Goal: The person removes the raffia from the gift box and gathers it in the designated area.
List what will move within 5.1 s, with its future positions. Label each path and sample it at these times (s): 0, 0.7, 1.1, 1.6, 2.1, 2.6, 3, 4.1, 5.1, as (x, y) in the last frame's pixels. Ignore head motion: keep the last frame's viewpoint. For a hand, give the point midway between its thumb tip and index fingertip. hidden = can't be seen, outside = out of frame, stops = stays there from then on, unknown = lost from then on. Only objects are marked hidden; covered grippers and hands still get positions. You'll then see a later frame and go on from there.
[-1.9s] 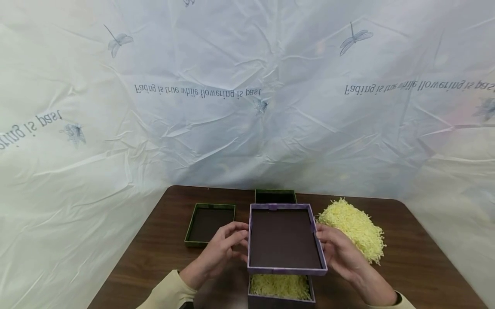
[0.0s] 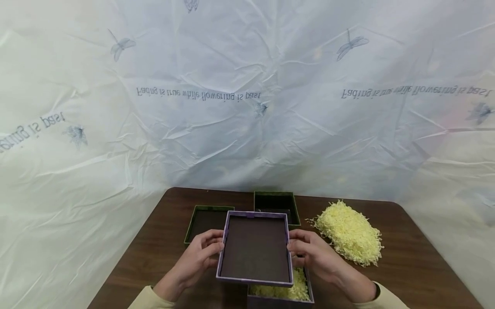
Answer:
purple gift box lid: (256, 247) (246, 247) (242, 248) (235, 252) (226, 254) (219, 257) (215, 260) (204, 263) (196, 267)
left hand: (227, 243) (218, 242) (215, 243) (207, 246) (199, 250) (192, 254) (190, 257) (177, 261) (171, 263)
right hand: (285, 244) (277, 242) (274, 243) (266, 246) (259, 249) (251, 253) (247, 254) (234, 257) (224, 268)

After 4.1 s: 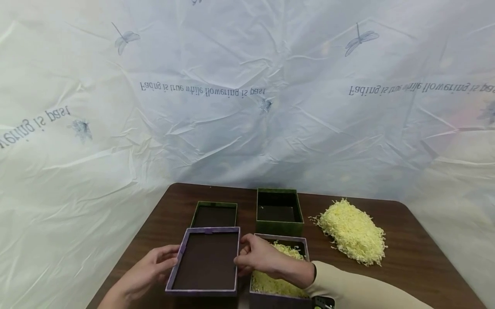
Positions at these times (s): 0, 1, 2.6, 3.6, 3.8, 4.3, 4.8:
purple gift box lid: (207, 260) (199, 263) (193, 273) stops
left hand: (180, 257) (174, 259) (170, 271) stops
right hand: (236, 254) (226, 266) (221, 264) stops

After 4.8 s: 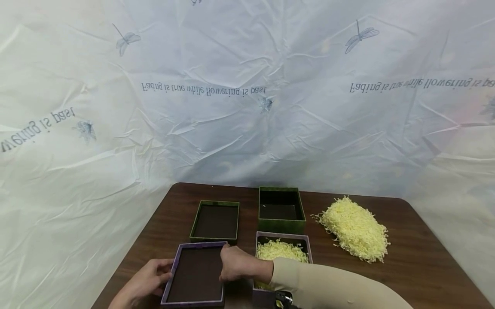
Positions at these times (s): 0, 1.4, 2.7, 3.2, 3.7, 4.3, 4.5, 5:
left hand: (174, 272) (175, 264) (218, 254) (231, 256) (242, 258) (252, 264) (254, 265) (258, 263)
right hand: (224, 265) (225, 262) (260, 258) (268, 264) (272, 268) (271, 274) (270, 277) (269, 283)

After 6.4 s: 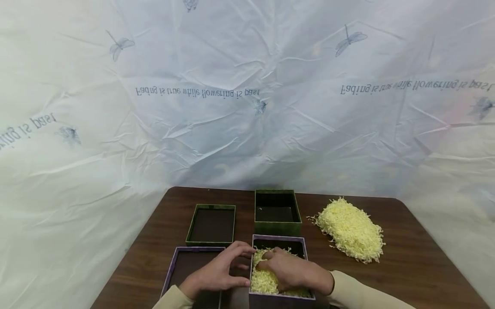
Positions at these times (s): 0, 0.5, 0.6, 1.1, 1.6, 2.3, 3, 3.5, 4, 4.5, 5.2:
bunch of yellow raffia: (273, 276) (274, 275) (274, 274) (274, 271) (275, 268) (275, 264) (279, 256) (287, 253) (297, 247) (306, 245) (321, 247)
right hand: (267, 284) (269, 277) (269, 276) (270, 267) (275, 260) (279, 254) (288, 243) (298, 239) (311, 230) (321, 228) (337, 233)

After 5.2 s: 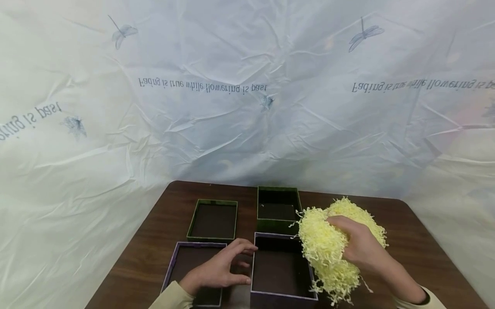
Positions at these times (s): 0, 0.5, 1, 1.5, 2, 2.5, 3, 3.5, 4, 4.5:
bunch of yellow raffia: (328, 252) (339, 259) (344, 266) (348, 270) (352, 274) (355, 277) (355, 280) (356, 282) stops
right hand: (344, 237) (352, 244) (356, 250) (359, 259) (364, 265) (366, 270) (365, 275) (365, 278) (366, 281) (364, 284)

